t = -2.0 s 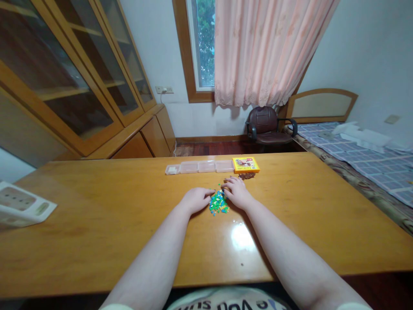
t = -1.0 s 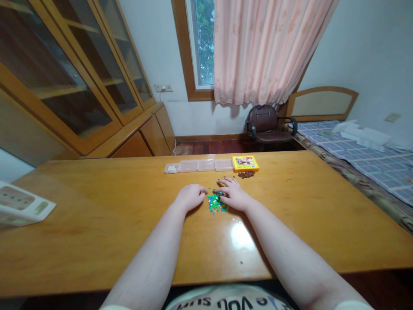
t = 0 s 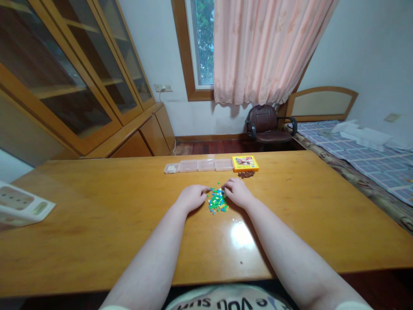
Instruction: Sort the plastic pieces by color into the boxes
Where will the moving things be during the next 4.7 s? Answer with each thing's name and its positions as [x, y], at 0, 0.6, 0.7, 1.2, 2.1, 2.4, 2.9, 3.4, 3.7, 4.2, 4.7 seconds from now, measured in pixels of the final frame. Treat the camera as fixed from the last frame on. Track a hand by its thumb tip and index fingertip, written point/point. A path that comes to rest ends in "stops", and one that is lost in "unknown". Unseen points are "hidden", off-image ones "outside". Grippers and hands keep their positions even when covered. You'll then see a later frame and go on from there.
left hand: [204, 195]/[211, 191] [205, 195]/[211, 193] [205, 194]/[210, 193] [207, 194]/[213, 189] [203, 196]/[207, 198] [205, 197]/[213, 194] [204, 195]/[209, 195] [207, 201]/[216, 198] [206, 197]/[214, 194] [208, 199]/[217, 194] [208, 199]/[215, 197]
right hand: [225, 188]/[222, 189] [220, 196]/[216, 192] [219, 196]/[216, 190] [222, 193]/[217, 187] [224, 190]/[221, 191] [223, 194]/[217, 192] [222, 198]/[215, 195] [225, 194]/[218, 193] [225, 193]/[219, 193] stops

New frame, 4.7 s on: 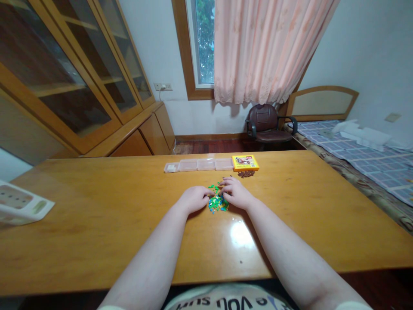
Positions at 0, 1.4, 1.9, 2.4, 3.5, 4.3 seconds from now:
right hand: [224, 194]/[219, 196] [222, 192]/[222, 199] [223, 191]/[221, 198] [225, 192]/[224, 199] [225, 186]/[227, 192] [221, 197]/[217, 199]

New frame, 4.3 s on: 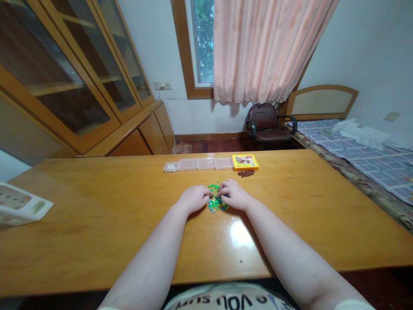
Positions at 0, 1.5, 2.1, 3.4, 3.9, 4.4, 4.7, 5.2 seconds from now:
pile of small colorful plastic pieces: [217, 200] [218, 201] [217, 201] [218, 198] [218, 195] [217, 190] stops
left hand: [207, 198]/[214, 197] [208, 200]/[216, 199] [209, 200]/[213, 203] [207, 196]/[213, 193] [219, 208]/[211, 183] [215, 191]/[213, 178] [213, 193]/[207, 179] [218, 204]/[213, 188]
right hand: [221, 197]/[217, 199] [220, 192]/[224, 198] [219, 194]/[221, 201] [223, 185]/[225, 193] [220, 212]/[219, 181] [212, 197]/[217, 179] [215, 195]/[223, 180] [216, 195]/[222, 187]

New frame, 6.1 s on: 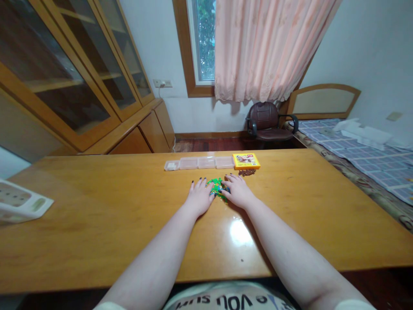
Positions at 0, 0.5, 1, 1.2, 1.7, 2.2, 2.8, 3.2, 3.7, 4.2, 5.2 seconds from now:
left hand: [214, 194]/[213, 184] [214, 193]/[213, 184] [213, 195]/[212, 186] [213, 195]/[211, 185] [212, 193]/[210, 183] [213, 193]/[213, 184] [211, 193]/[215, 185] [212, 193]/[215, 186] [211, 192]/[213, 187] [213, 196]/[217, 192] [213, 194]/[215, 185]
right hand: [221, 191]/[221, 183] [227, 186]/[223, 184] [227, 185]/[223, 182] [227, 185]/[223, 182] [227, 185]/[223, 183] [226, 185]/[222, 183] [221, 194]/[217, 184] [222, 192]/[218, 184] [221, 191]/[219, 188] [220, 193]/[216, 187] [229, 181]/[224, 186]

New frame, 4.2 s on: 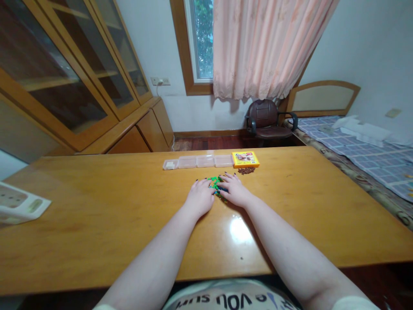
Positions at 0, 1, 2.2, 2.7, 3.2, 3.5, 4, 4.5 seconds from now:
right hand: [219, 192]/[216, 186] [228, 179]/[224, 185] [227, 178]/[226, 185] [222, 185]/[219, 187] [219, 190]/[216, 189] [219, 192]/[214, 189] [219, 194]/[214, 190] [220, 188]/[219, 193]

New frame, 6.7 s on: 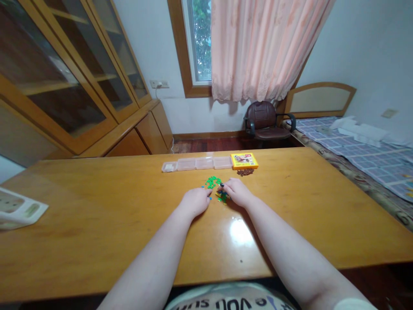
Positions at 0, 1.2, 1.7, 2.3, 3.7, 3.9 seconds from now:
left hand: [208, 198]/[212, 195] [207, 198]/[213, 193] [214, 201]/[223, 196] [214, 203]/[222, 197] [209, 201]/[217, 191] [210, 204]/[217, 198]
right hand: [221, 185]/[220, 192] [224, 181]/[225, 189] [224, 182]/[224, 189] [226, 179]/[226, 186] [228, 177]/[226, 185] [232, 175]/[227, 181]

